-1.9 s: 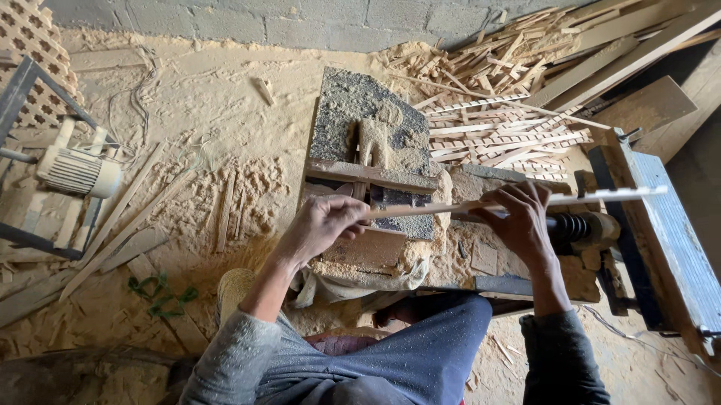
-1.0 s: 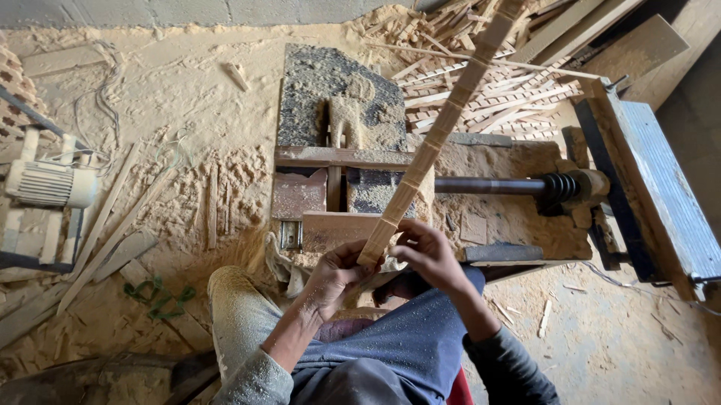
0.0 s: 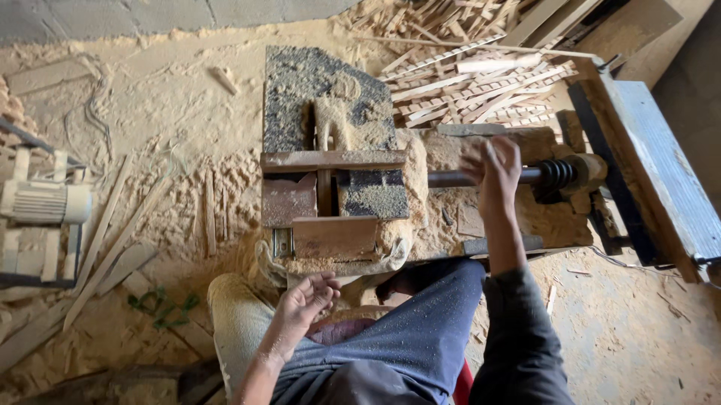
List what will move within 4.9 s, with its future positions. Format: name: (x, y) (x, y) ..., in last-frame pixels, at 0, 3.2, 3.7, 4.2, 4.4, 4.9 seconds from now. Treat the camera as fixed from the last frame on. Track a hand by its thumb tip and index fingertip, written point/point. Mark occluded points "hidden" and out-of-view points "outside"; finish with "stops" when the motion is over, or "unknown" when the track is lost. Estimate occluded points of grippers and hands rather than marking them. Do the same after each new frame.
short wooden strip with angled end: hidden (51, 365) (165, 232) (223, 178) (224, 165) (203, 178)
left hand: (330, 296)/(335, 280) outside/(22, 402) (90, 259)/(91, 241) (166, 202)/(150, 183) (240, 202)/(231, 181) (242, 184)/(231, 169)
right hand: (485, 145)/(495, 139) (501, 219)/(494, 215) (324, 238)/(326, 206) (341, 213)/(343, 200) (339, 211)/(339, 198) (375, 172)/(374, 148)

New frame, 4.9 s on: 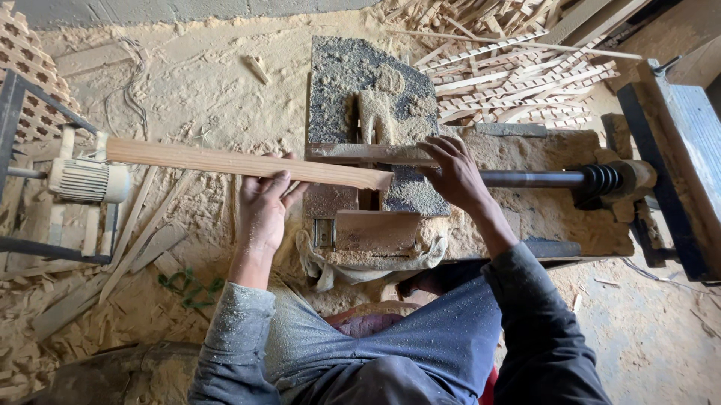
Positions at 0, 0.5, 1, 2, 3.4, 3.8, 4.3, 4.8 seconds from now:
short wooden strip with angled end: (250, 165) (255, 149) (274, 121) (287, 124) (299, 122) (326, 124) (333, 130) (329, 153)
sliding saw carriage with wooden fence: (375, 158) (366, 134) (363, 108) (367, 115) (370, 112) (371, 110) (371, 118) (372, 142)
left hand: (287, 173)/(276, 158) (287, 155)/(276, 143) (300, 120)/(287, 123) (332, 132)/(321, 101) (278, 129)/(269, 114) (309, 131)/(300, 118) (339, 135)/(331, 104) (339, 160)/(330, 129)
right hand: (416, 168)/(416, 144) (410, 136)/(411, 114) (403, 113)/(407, 90) (382, 117)/(410, 105) (386, 115)/(413, 97) (392, 115)/(422, 100) (392, 123)/(421, 109) (405, 146)/(425, 134)

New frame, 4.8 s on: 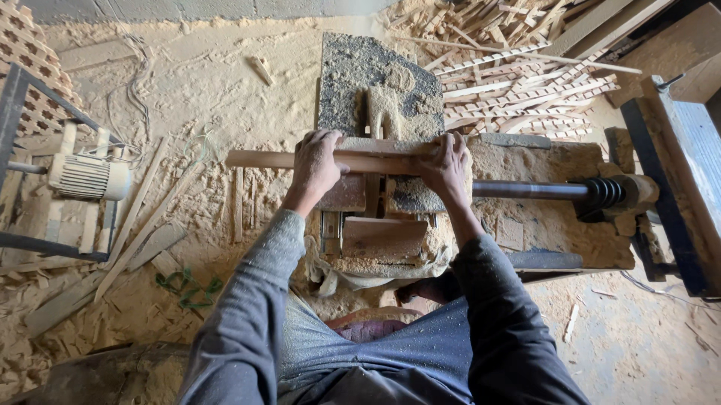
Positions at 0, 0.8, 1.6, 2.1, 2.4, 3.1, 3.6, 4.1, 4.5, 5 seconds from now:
short wooden strip with angled end: (338, 162) (344, 133) (369, 135) (369, 155) (366, 173) (398, 137) (394, 146) (395, 163) (395, 160) (410, 142)
sliding saw carriage with wooden fence: (381, 152) (379, 121) (384, 123) (388, 143) (391, 162) (387, 122) (385, 131) (388, 149) (386, 146) (386, 126)
left hand: (348, 169)/(340, 138) (292, 136)/(284, 120) (356, 135)/(344, 111) (359, 158)/(345, 130) (359, 179)/(343, 148) (356, 140)/(338, 104) (356, 151)/(340, 120) (357, 169)/(340, 137) (356, 167)/(339, 133) (356, 141)/(340, 111)
right hand: (415, 158)/(435, 147) (409, 135)/(435, 114) (437, 135)/(449, 133) (440, 153)/(452, 153) (442, 172)/(453, 172) (460, 135)/(475, 134) (424, 141)/(443, 132) (430, 162)/(446, 151) (434, 158)/(444, 138) (452, 136)/(470, 118)

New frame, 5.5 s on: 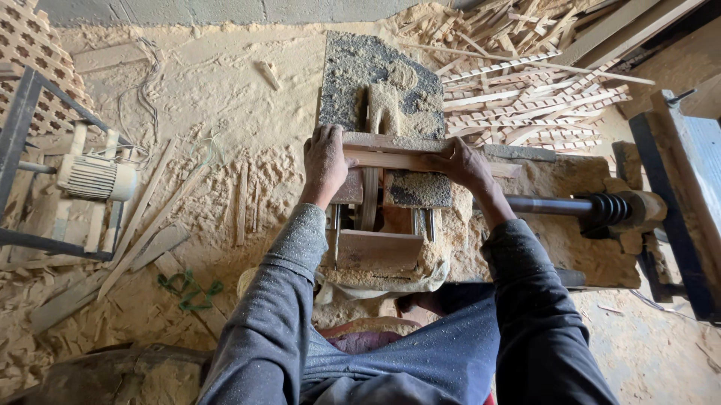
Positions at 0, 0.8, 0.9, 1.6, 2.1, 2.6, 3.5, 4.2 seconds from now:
short wooden strip with angled end: (421, 163) (427, 172) (428, 155) (454, 152) (455, 160) (455, 170) (473, 196) (497, 188)
sliding saw carriage with wooden fence: (386, 146) (388, 154) (387, 137) (388, 132) (387, 142) (386, 152) (384, 181) (384, 181)
left hand: (358, 161)/(343, 134) (357, 169)/(343, 141) (358, 155)/(343, 125) (376, 140)/(347, 121) (382, 149)/(344, 127) (382, 158)/(344, 136) (380, 169)/(353, 162) (386, 257)/(386, 225)
right hand: (425, 158)/(445, 157) (430, 164)/(447, 149) (427, 150)/(448, 133) (455, 148)/(483, 120) (456, 155)/(484, 127) (458, 163)/(485, 134) (478, 195)/(489, 183) (454, 239)/(452, 229)

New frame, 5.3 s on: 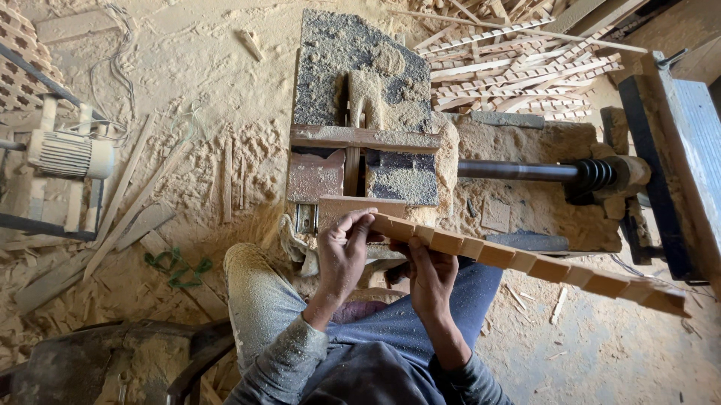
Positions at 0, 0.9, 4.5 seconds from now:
short wooden strip with angled end: (520, 261) (419, 205) hidden
left hand: (368, 219)/(375, 213) (293, 243)/(299, 234) outside
right hand: (416, 239)/(418, 238) (403, 286)/(394, 276) (520, 200)/(522, 202)

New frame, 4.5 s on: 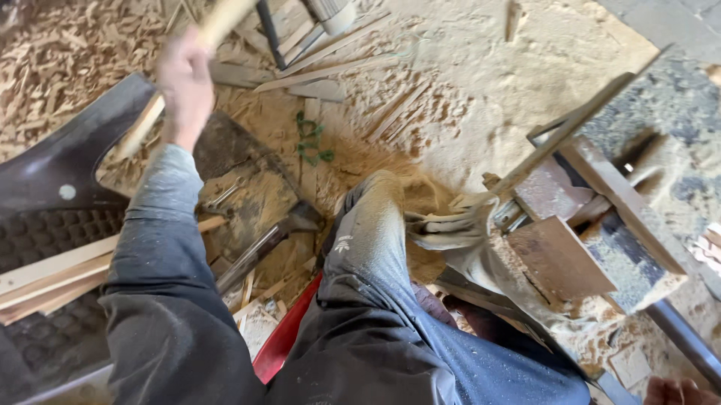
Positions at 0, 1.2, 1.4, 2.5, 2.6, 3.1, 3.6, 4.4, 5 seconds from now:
long yellowish wooden strip: (223, 16) (496, 50) (509, 49) (510, 39) (517, 31) (509, 18) (514, 28) (481, 36) (490, 54)
sliding saw carriage with wooden fence: (617, 205) (617, 205) (617, 205) (611, 196) (625, 182) (652, 160) (645, 163) (625, 177) (620, 182)
left hand: (196, 52)/(195, 27) (532, 73)/(518, 84) (570, 168)/(562, 144) (566, 114)/(553, 90) (576, 112)/(560, 88) (586, 111)/(565, 86) (587, 128)/(554, 128) (566, 154)/(600, 124) (568, 157)/(594, 119)
right hand: (693, 383)/(690, 386) (595, 284)/(595, 306) (624, 284)/(588, 304) (664, 238)/(683, 229) (675, 227)/(690, 215) (684, 195)/(715, 189) (660, 179)/(699, 191) (649, 198)/(684, 211) (639, 211)/(677, 218)

